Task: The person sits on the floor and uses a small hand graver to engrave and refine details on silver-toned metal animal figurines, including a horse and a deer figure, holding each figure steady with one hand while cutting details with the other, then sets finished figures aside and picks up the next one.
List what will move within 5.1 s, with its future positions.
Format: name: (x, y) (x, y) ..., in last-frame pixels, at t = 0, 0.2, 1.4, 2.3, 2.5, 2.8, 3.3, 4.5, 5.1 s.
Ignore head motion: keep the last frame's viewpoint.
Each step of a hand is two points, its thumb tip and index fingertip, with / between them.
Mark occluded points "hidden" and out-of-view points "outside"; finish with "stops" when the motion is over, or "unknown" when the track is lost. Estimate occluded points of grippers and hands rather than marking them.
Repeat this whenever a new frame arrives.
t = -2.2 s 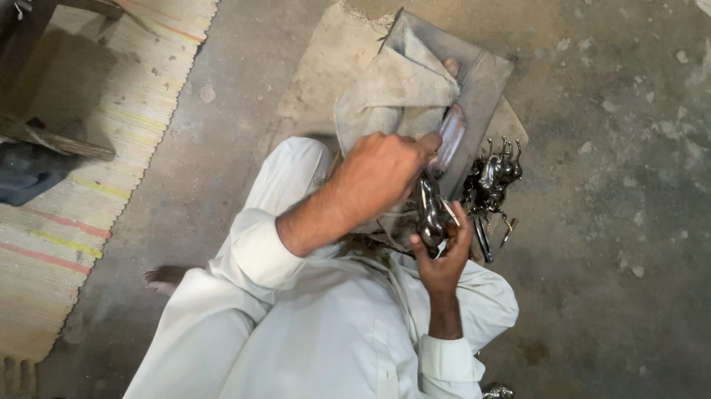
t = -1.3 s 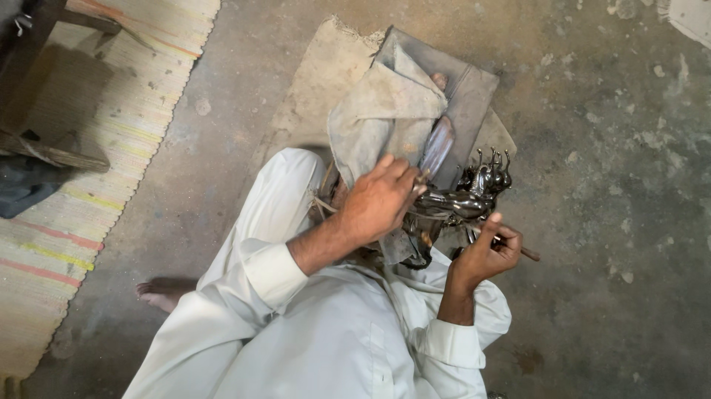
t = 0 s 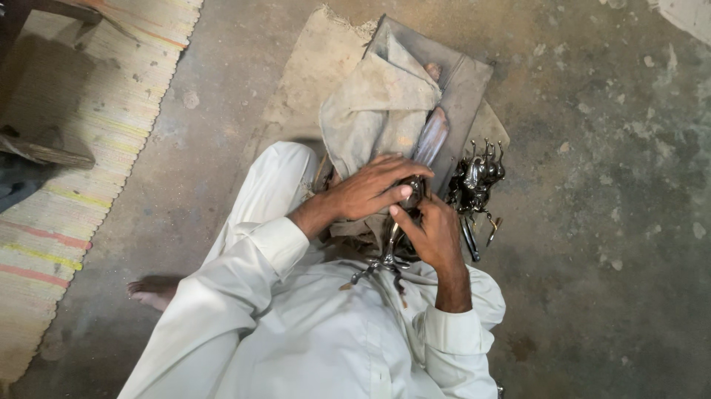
silver metal deer figurine: (401, 215) (405, 213) (377, 196) stops
small wooden-handled graver: (428, 188) (436, 188) (437, 185) (437, 174) (437, 177) (438, 184) (436, 192) (429, 201) (429, 202)
left hand: (411, 192)/(428, 172) (414, 184)/(435, 169) (395, 132)/(396, 147) (392, 141)/(398, 146) stops
right hand: (394, 209)/(406, 204) (397, 202)/(410, 198) (420, 183)/(432, 173) (414, 168)/(419, 163) (413, 171)/(418, 167) (410, 179)/(415, 174) (406, 186)/(409, 182) (405, 193)/(409, 189) (405, 199)/(407, 196)

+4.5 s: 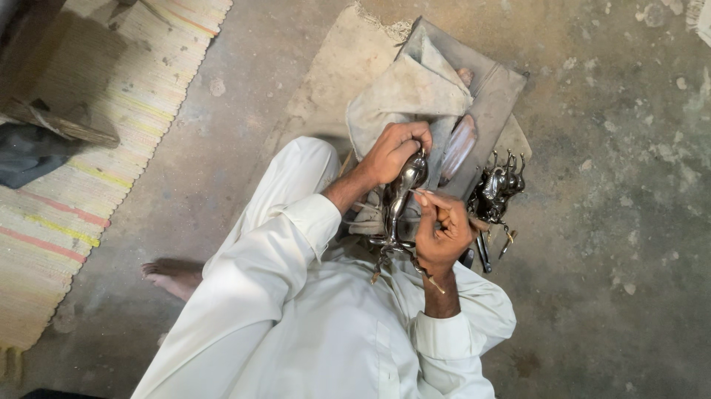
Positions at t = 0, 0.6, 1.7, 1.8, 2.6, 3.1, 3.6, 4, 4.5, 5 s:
silver metal deer figurine: (398, 199) (398, 198) (397, 196) (396, 198) (395, 188) stops
small wooden-handled graver: (449, 208) (448, 210) (458, 186) (456, 187) (455, 183) (454, 180) (455, 179) (457, 185) (455, 191) (451, 196)
left hand: (414, 147)/(421, 150) (415, 147)/(421, 149) (417, 143)/(421, 148) (421, 141)/(422, 151) (424, 135)/(423, 150) stops
right hand: (425, 199)/(429, 195) (424, 205)/(427, 201) (442, 179)/(445, 179) (440, 180)/(443, 180) (438, 174)/(441, 173) (435, 171)/(439, 169) (435, 169)/(440, 168) (432, 175)/(437, 174) (427, 182)/(434, 179) (423, 188)/(430, 186)

